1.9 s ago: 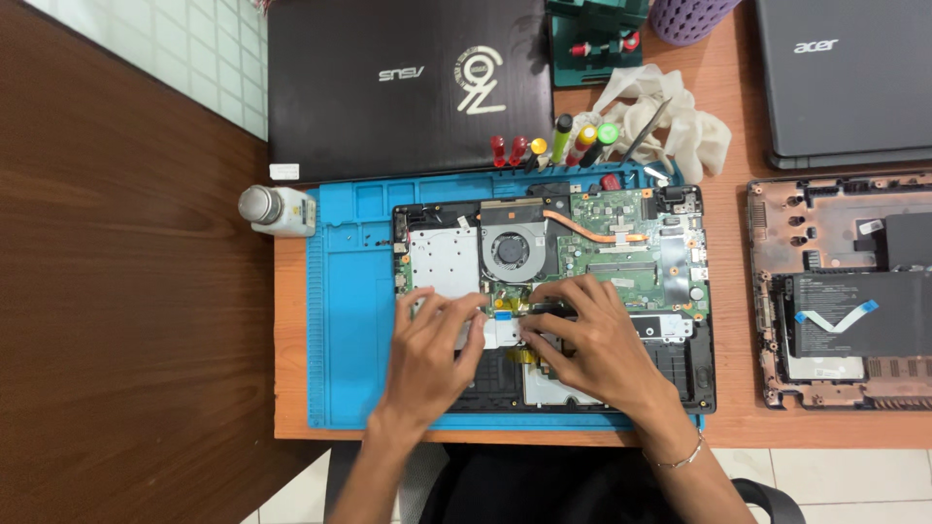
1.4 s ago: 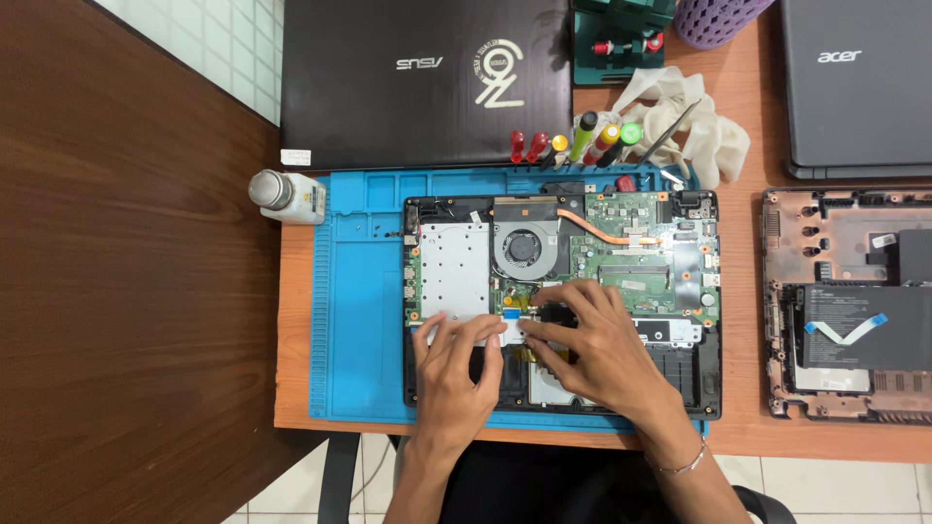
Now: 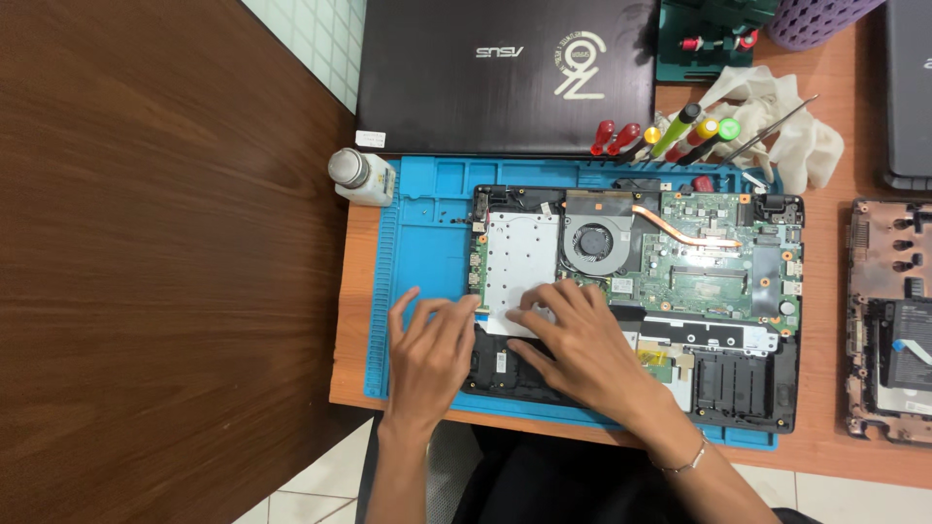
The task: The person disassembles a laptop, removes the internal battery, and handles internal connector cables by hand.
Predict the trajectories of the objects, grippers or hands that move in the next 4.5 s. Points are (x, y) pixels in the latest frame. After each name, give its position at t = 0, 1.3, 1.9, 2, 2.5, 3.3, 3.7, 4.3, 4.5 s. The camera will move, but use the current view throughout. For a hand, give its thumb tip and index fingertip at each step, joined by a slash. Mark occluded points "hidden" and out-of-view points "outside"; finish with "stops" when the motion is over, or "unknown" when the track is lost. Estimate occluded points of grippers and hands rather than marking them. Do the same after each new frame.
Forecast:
long white ribbon cable with blue ends: (513, 327) (513, 327) (518, 330) (518, 329) (518, 331) (520, 330) (525, 326) (538, 324) (570, 316)
left hand: (471, 320)/(474, 297) (464, 312)/(481, 292) (468, 329)/(462, 308) (468, 328)/(462, 307) (471, 329)/(463, 306) (483, 327)/(462, 301) (467, 328)/(448, 300) (479, 323)/(461, 296) (511, 314)/(497, 287)
right hand: (515, 347)/(513, 314) (524, 343)/(533, 320) (541, 348)/(540, 328) (542, 347)/(541, 330) (541, 347)/(542, 328) (536, 347)/(536, 329) (562, 341)/(564, 297) (598, 321)/(595, 293) (636, 318)/(637, 292)

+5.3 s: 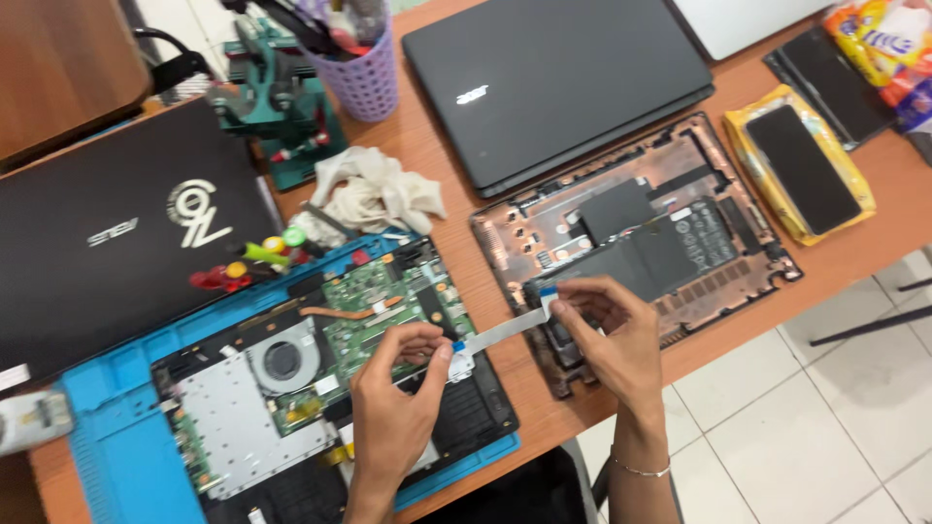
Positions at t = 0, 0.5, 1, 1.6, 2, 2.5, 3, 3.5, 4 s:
long white ribbon cable with blue ends: (508, 327) (576, 293) (576, 291) (586, 285) stops
left hand: (448, 348)/(437, 335) (536, 304)/(531, 293) (536, 294)/(532, 285) (472, 320)/(468, 312) (369, 362)/(365, 357) (275, 409)/(272, 403) (300, 422)/(297, 409) (337, 436)/(336, 427) (341, 464)/(341, 450)
right hand: (555, 306)/(561, 286) (621, 264)/(622, 246) (628, 259)/(633, 236) (555, 286)/(558, 257) (457, 335)/(451, 301) (392, 373)/(379, 336) (366, 406)/(345, 386) (371, 413)/(358, 400) (382, 447)/(373, 425)

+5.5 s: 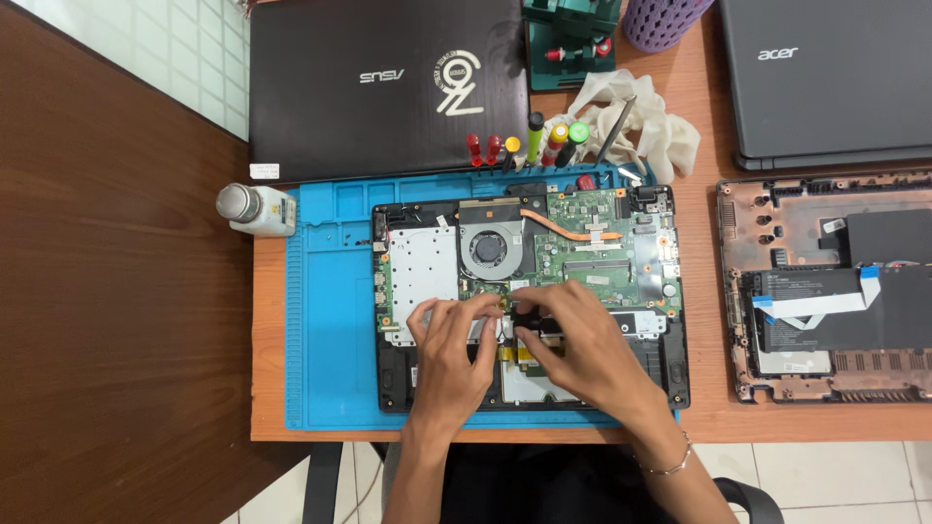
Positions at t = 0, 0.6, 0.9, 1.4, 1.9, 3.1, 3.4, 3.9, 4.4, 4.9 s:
right hand: (519, 336)/(515, 292) (514, 333)/(500, 273) (515, 332)/(505, 269) (516, 328)/(508, 268) (520, 325)/(511, 267) (521, 322)/(510, 269) (525, 323)/(510, 270) stops

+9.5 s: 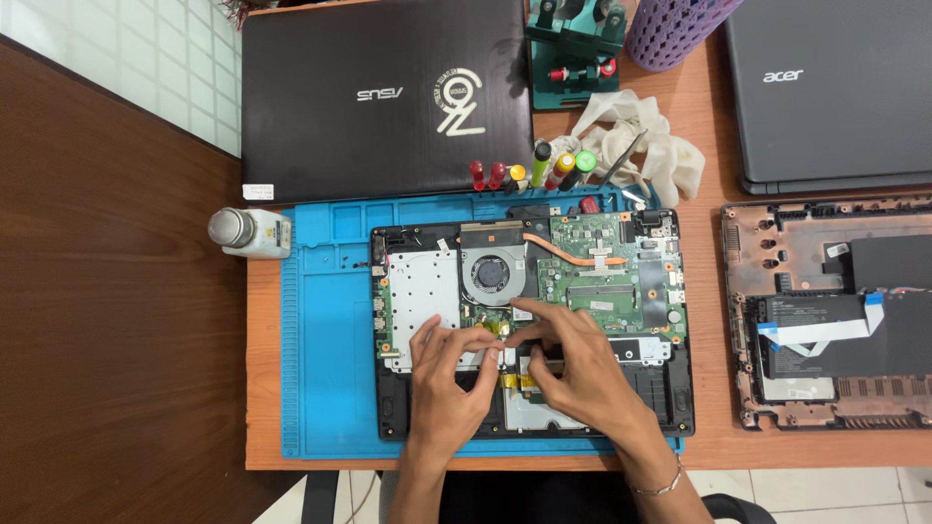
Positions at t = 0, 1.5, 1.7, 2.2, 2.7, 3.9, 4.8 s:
short flex cable with black tab and yellow tape: (517, 355) (533, 372) (533, 372) (535, 368) (534, 362) stops
left hand: (493, 353)/(492, 340) (514, 377)/(508, 348) (533, 406)/(519, 363) (534, 396)/(527, 368) (532, 384)/(527, 368) (535, 379)/(532, 362) (525, 382)/(528, 362)
right hand: (537, 355)/(517, 301) (567, 384)/(559, 327) (568, 401)/(566, 352) (572, 392)/(574, 360) (579, 396)/(586, 363) (551, 383)/(557, 362) (576, 380)/(579, 367)

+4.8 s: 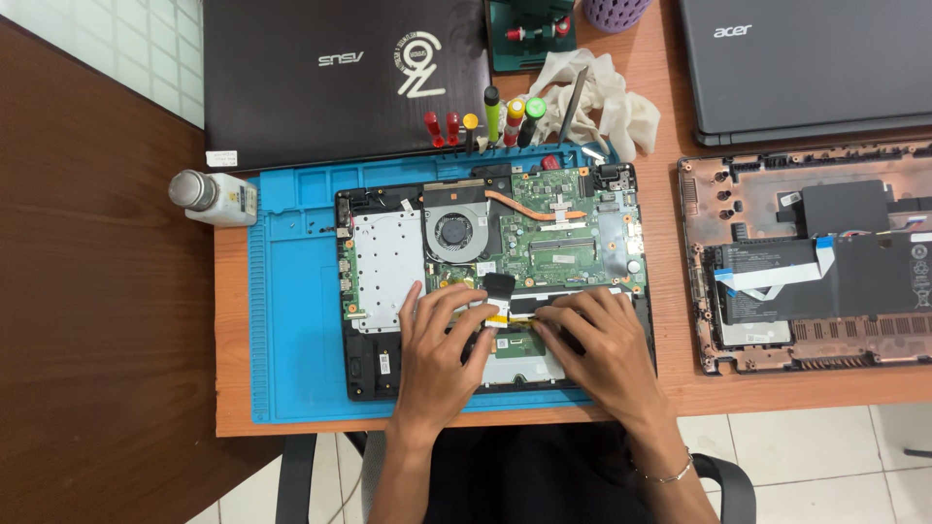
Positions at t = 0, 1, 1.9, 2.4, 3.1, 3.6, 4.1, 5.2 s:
left hand: (491, 333)/(492, 311) (365, 343)/(361, 322) (375, 373)/(342, 338) (327, 367)/(342, 343) (322, 372)/(341, 343) (330, 368)/(349, 342) (326, 365)/(351, 341) (352, 365)/(349, 354)
right hand: (541, 328)/(543, 314) (479, 333)/(472, 296) (423, 349)/(414, 314) (384, 382)/(375, 343) (392, 365)/(376, 343) (393, 364)/(383, 343) (395, 364)/(384, 343) (397, 352)/(368, 346)

